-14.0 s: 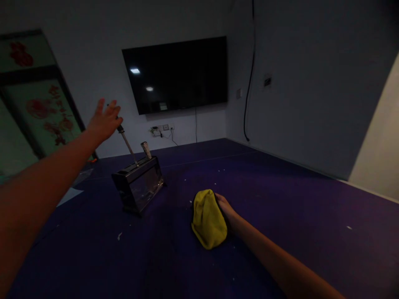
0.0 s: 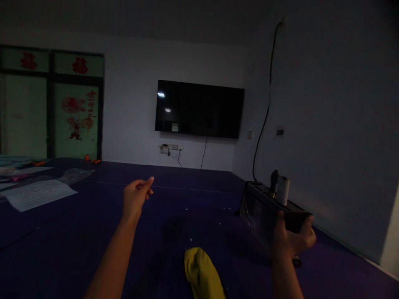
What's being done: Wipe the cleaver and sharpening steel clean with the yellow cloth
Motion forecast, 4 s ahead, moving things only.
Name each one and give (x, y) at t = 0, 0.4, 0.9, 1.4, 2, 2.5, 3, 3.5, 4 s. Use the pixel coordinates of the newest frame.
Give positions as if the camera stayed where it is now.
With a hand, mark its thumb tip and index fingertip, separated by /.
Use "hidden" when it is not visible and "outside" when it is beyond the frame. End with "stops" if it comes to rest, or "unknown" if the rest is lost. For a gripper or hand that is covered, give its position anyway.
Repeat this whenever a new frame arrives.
yellow cloth: (203, 275) (203, 275) (203, 275) (217, 285) (283, 272) (300, 282) stops
black-handled sharpening steel: (274, 183) (263, 182) stops
steel cleaver: (283, 191) (271, 189) stops
left hand: (154, 180)/(151, 187) (155, 178)/(152, 184) (134, 170)/(144, 176) (174, 245)/(177, 243) (173, 242)/(174, 246) (193, 278)/(199, 267) unknown
right hand: (277, 213)/(312, 217) (267, 209)/(297, 212) (235, 203)/(250, 194) (212, 251)/(203, 235) (288, 246)/(302, 245) (182, 258)/(175, 245) (171, 293)/(168, 259) (166, 291)/(161, 267) (179, 286)/(173, 262)

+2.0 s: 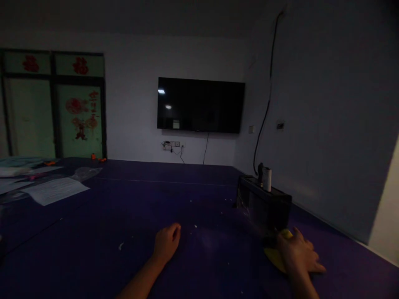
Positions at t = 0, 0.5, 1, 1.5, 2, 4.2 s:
yellow cloth: (278, 252) (287, 253) stops
left hand: (179, 229)/(180, 233) (198, 258)/(204, 250) unknown
right hand: (284, 231)/(297, 230) (188, 241)/(181, 231) (180, 268)/(176, 242) (176, 267)/(170, 249) (186, 263)/(180, 245) (256, 180)/(289, 179)

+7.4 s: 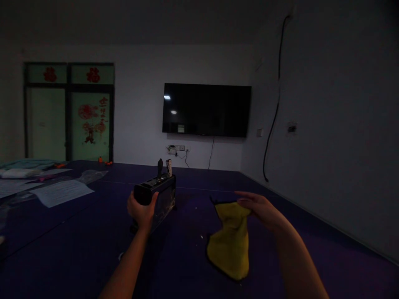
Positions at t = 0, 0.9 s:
yellow cloth: (230, 241) (198, 254)
left hand: (156, 194)/(132, 190) (200, 212)/(199, 208)
right hand: (238, 202)/(234, 193) (203, 205)/(200, 196)

